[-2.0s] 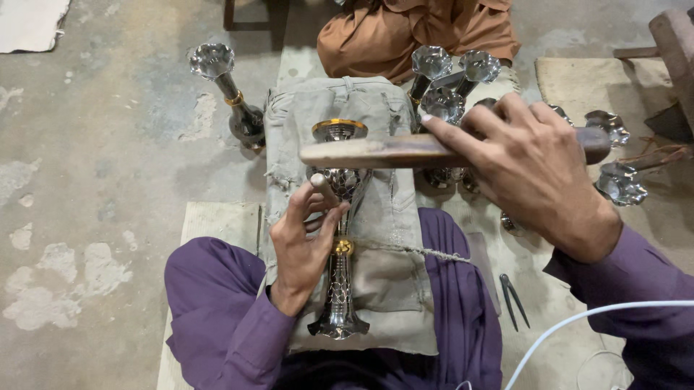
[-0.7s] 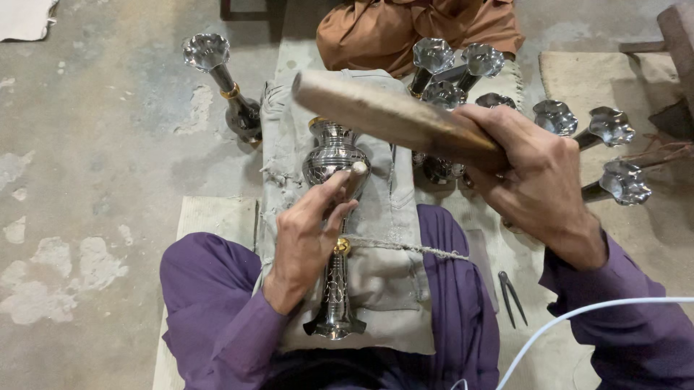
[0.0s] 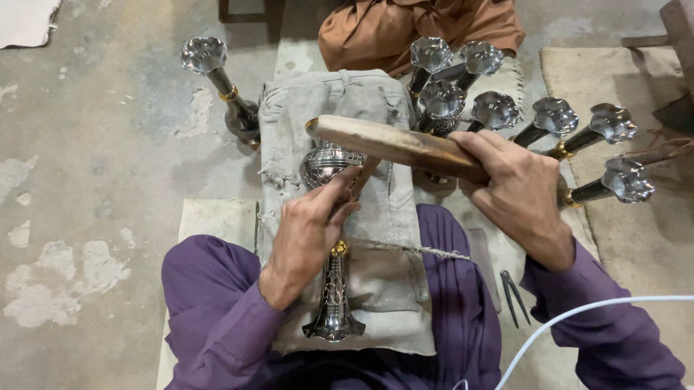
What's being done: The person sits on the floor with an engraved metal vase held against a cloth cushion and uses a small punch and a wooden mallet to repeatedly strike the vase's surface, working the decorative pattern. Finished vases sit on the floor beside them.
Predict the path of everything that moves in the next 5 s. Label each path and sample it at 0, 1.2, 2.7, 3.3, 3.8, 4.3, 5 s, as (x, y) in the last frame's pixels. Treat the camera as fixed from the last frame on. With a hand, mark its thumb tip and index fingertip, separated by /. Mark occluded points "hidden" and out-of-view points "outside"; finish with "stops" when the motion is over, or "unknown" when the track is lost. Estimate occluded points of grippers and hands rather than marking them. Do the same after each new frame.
flat wooden mallet: (418, 149) (492, 174) (437, 125) (391, 90) (406, 121) (411, 130) (361, 115)
small engraving punch: (363, 177) (394, 192) (310, 170) (313, 173) (317, 174) (318, 180) (326, 180)
left hand: (352, 206)/(356, 163) (356, 207)/(394, 181) (326, 198)/(304, 160) (331, 199)/(311, 163) (332, 201)/(311, 165) (334, 203)/(309, 166) (339, 201)/(316, 167)
right hand: (465, 172)/(451, 138) (449, 213)/(456, 194) (387, 179)/(399, 169) (454, 143)/(429, 73) (431, 144)/(384, 80) (450, 147)/(405, 94) (453, 154)/(404, 92)

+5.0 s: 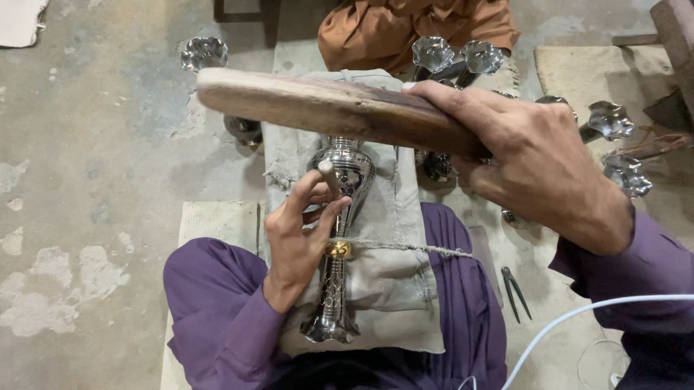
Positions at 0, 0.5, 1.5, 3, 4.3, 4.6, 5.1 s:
flat wooden mallet: (369, 115) (410, 99) (444, 214) (514, 238) (407, 93) (379, 69) (430, 86)
small engraving punch: (332, 181) (354, 172) (388, 210) (388, 217) (317, 266) (337, 274) (302, 211)
left hand: (344, 201)/(322, 168) (352, 202)/(346, 161) (362, 207)/(399, 191) (350, 207)/(397, 199) (335, 291)/(320, 255) (354, 300)/(339, 268) (315, 232)/(301, 195)
right hand: (460, 153)/(413, 92) (457, 162)/(445, 109) (450, 215)/(460, 204) (462, 219)/(481, 210) (398, 151)/(402, 114) (359, 122)/(369, 103) (393, 145)/(399, 133)

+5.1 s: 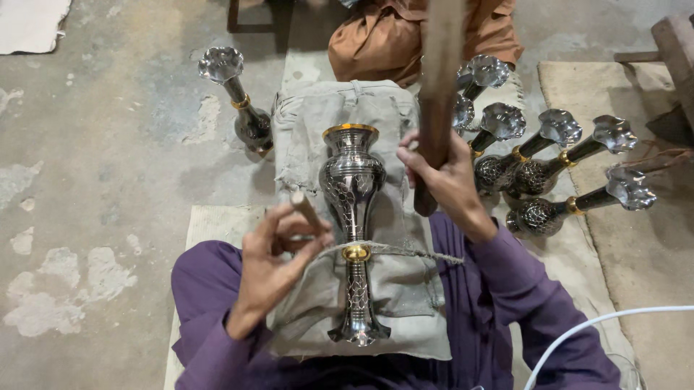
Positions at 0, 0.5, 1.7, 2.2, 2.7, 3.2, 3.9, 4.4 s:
flat wooden mallet: (438, 97) (445, 125) (473, 128) (517, 190) (459, 184) (457, 212) (452, 205) (453, 192)
small engraving punch: (311, 217) (369, 179) (389, 178) (400, 200) (395, 194) (394, 206) (388, 206) (387, 199)
left hand: (323, 238)/(311, 201) (364, 202)/(366, 162) (371, 208)/(384, 168) (366, 213)/(401, 186) (371, 212)/(400, 176) (371, 202)/(403, 194) (367, 213)/(391, 196) (358, 211)/(384, 186)
right hand: (401, 154)/(407, 143) (455, 196)/(469, 159) (478, 188)/(499, 136) (482, 224)/(504, 201) (467, 232)/(484, 198) (483, 219)/(488, 202) (489, 215)/(485, 201) (502, 206)/(497, 187)

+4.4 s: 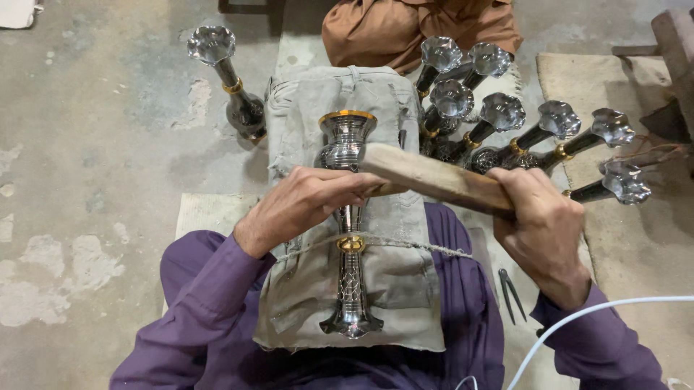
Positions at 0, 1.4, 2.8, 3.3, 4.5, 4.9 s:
flat wooden mallet: (450, 183) (413, 116) (427, 146) (447, 180) (493, 217) (450, 191)
small engraving punch: (384, 190) (346, 167) (385, 168) (402, 186) (410, 203) (403, 191)
left hand: (354, 202)/(381, 177) (351, 192)/(339, 153) (366, 195)/(385, 155) (373, 198)/(407, 172) (366, 192)/(416, 185) (364, 190)/(408, 174)
right hand: (498, 198)/(494, 179) (469, 144)/(463, 82) (466, 180)/(468, 136) (464, 211)/(476, 188) (469, 220)/(485, 206) (476, 208)/(481, 194)

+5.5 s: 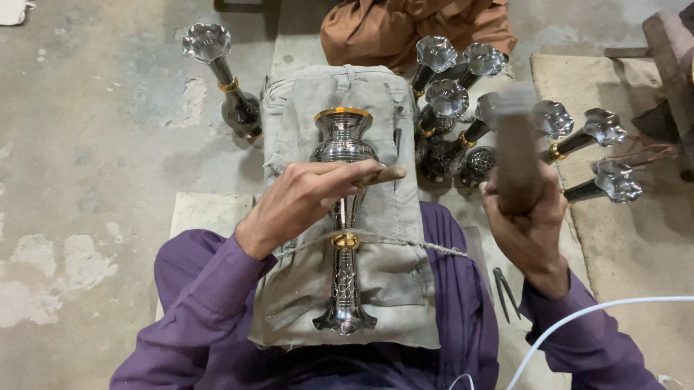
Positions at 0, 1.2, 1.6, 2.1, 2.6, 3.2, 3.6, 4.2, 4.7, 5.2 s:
flat wooden mallet: (517, 157) (455, 133) (428, 118) (405, 127) (428, 145) (548, 178) (430, 175) (461, 194) (465, 158) (481, 106)
small engraving punch: (382, 175) (349, 155) (356, 158) (366, 160) (378, 162) (404, 176) (401, 171) (403, 185) (393, 170) (368, 163)
left hand: (356, 191)/(378, 162) (350, 178)/(343, 139) (355, 180)/(350, 140) (358, 181)/(361, 144) (360, 184)/(374, 149) (365, 184)/(401, 162) (372, 188)/(408, 155) (362, 181)/(410, 166) (359, 180)/(390, 156) (356, 186)/(365, 149)
right hand: (487, 182)/(516, 154) (483, 188)/(486, 131) (479, 159)/(479, 105) (472, 147)/(466, 99) (483, 173)/(477, 127) (483, 197)/(504, 175) (463, 221)/(461, 181) (479, 212)/(484, 200) (489, 192)/(495, 160) (479, 171)/(496, 134)

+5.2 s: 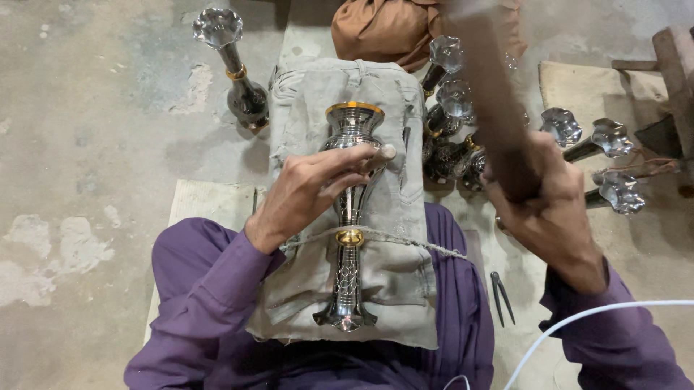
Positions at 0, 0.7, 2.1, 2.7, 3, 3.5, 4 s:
flat wooden mallet: (493, 108) (442, 117) (434, 54) (413, 119) (461, 66) (462, 113) (469, 148)
small engraving punch: (376, 160) (371, 157) (353, 140) (361, 150) (373, 146) (387, 149) (405, 156)
left hand: (362, 182)/(374, 146) (363, 178)/(363, 139) (357, 165)/(345, 124) (358, 166)/(355, 132) (361, 171)/(366, 131) (370, 176)/(386, 134) (371, 178)/(404, 140)
right hand: (487, 174)/(506, 137) (503, 179)/(497, 118) (494, 134)/(497, 51) (482, 138)/(453, 87) (513, 134)/(525, 69) (506, 157)/(517, 115) (471, 201)/(492, 165)

